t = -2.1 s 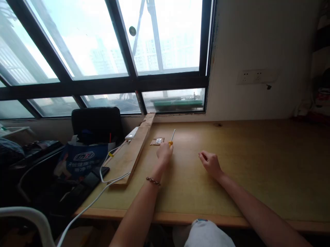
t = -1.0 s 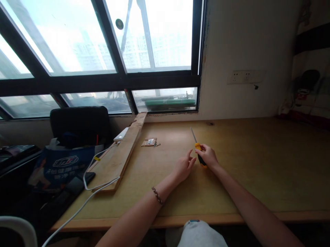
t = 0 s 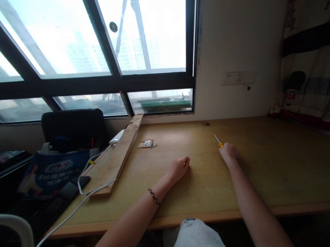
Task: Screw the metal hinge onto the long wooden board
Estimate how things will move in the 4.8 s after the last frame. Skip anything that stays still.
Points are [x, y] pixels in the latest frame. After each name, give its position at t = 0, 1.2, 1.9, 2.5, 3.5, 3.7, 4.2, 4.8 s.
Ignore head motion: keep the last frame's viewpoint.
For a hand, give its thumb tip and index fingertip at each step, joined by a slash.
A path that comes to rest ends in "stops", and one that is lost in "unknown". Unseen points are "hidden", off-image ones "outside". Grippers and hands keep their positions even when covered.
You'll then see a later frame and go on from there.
small metal screw: hidden hidden hidden hidden hidden hidden [179, 146] [184, 151]
left hand: [189, 160]/[189, 165] [179, 153]/[178, 157] [156, 147]/[155, 146] [154, 147]/[151, 148] [155, 148]/[151, 150] [154, 148]/[151, 150] [179, 146]/[181, 151] [186, 153]/[185, 154]
right hand: [222, 148]/[224, 148] [200, 146]/[200, 141] [192, 152]/[191, 151] [193, 152]/[192, 152] unknown

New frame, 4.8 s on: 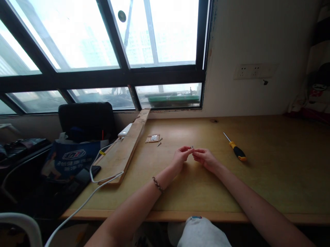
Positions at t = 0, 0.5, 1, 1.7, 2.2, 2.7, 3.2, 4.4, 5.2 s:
small metal screw: [192, 148] [216, 140] [217, 142] [219, 144] [221, 146] stops
small metal screw: [159, 144] hidden hidden hidden [162, 142] [164, 143] [176, 141] [190, 144] [214, 144]
left hand: [194, 149]/[192, 150] [175, 142]/[174, 142] [161, 145]/[160, 145] [161, 142]/[160, 140] [161, 143]/[160, 143] [165, 144]/[163, 145] [177, 141]/[176, 145] [188, 147]/[188, 144] [188, 149]/[188, 146]
right hand: [194, 153]/[192, 152] [216, 143]/[215, 144] [224, 146]/[222, 147] [223, 146]/[222, 148] [187, 183]/[184, 173] [182, 169]/[164, 167] [188, 143]/[188, 143] [190, 145]/[190, 144] [214, 146]/[216, 145]

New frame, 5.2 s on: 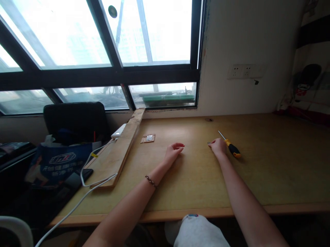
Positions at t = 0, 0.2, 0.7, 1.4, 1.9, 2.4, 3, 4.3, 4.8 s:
long wooden board: [120, 147] [120, 147] [120, 147] [120, 147] [120, 147] [120, 147] [120, 147] [117, 147] [130, 144]
small metal screw: [209, 143] [209, 143] [214, 142] [216, 143] stops
left hand: [184, 148]/[184, 146] [183, 148]/[184, 145] [184, 148]/[184, 146] [180, 142]/[179, 150] [176, 141]/[177, 151] [181, 147]/[181, 147] [172, 142]/[169, 149] unknown
right hand: [210, 145]/[211, 144] [211, 144]/[213, 144] [215, 143]/[217, 143] [216, 141]/[217, 142] [181, 150]/[185, 156] [182, 150]/[185, 155] [181, 151]/[185, 157] [118, 173]/[124, 163] [130, 168]/[137, 163]

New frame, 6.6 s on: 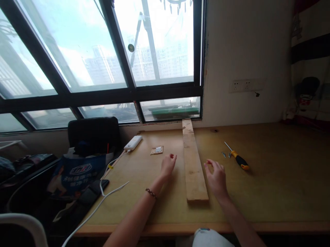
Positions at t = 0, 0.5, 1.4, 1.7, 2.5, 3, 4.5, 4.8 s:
small wooden block: [157, 150] [157, 149] [167, 148] [171, 150] [171, 148] [170, 147] [177, 143] [177, 144]
metal hinge: [159, 150] [159, 149] [169, 148] [174, 150] [175, 148] [176, 148] [185, 144] [185, 144]
left hand: [176, 155]/[175, 157] [164, 152]/[154, 149] [172, 151]/[166, 149] [178, 153]/[174, 149] [175, 151]/[177, 151] [176, 152]/[177, 151] [183, 146]/[183, 146] [184, 145]/[183, 145]
right hand: [205, 164]/[206, 160] [194, 153]/[196, 150] [197, 147]/[199, 144] [174, 148]/[177, 149] [175, 151]/[176, 145] [177, 149]/[176, 148] [187, 144]/[187, 141] [187, 144]/[185, 140]

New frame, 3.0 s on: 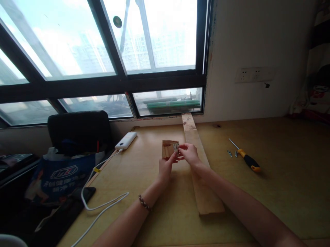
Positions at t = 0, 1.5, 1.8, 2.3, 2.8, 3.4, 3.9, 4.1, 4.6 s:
small wooden block: [170, 149] [177, 143] stops
metal hinge: [176, 148] [186, 143] stops
left hand: [176, 153]/[177, 152] [184, 145]/[184, 145] stops
right hand: [178, 149]/[177, 148] [189, 143]/[188, 139] [189, 143]/[186, 138] [189, 143]/[186, 141] [188, 143]/[186, 141] [232, 149]/[231, 149] [232, 152]/[231, 153] [231, 152]/[231, 154] [229, 152]/[230, 154]

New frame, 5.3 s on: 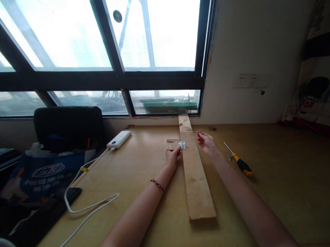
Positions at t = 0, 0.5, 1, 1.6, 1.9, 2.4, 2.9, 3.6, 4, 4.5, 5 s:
small metal screw: [199, 132] [183, 142] [182, 142] [181, 142] [181, 142] [181, 143] hidden hidden hidden hidden hidden
small metal screw: [224, 158] [224, 158] [224, 158] [224, 158] [224, 158] [224, 158] [224, 158] [215, 149] [210, 145] [183, 140] [183, 141]
right hand: [199, 135]/[198, 133] [182, 141]/[182, 140] [182, 141]/[181, 140] [181, 142]/[180, 140] [181, 142]/[180, 141] [180, 143]/[181, 142] [188, 141]/[189, 138] [226, 157]/[225, 156] [210, 145]/[209, 145] [184, 139]/[184, 139] [184, 140]/[184, 140]

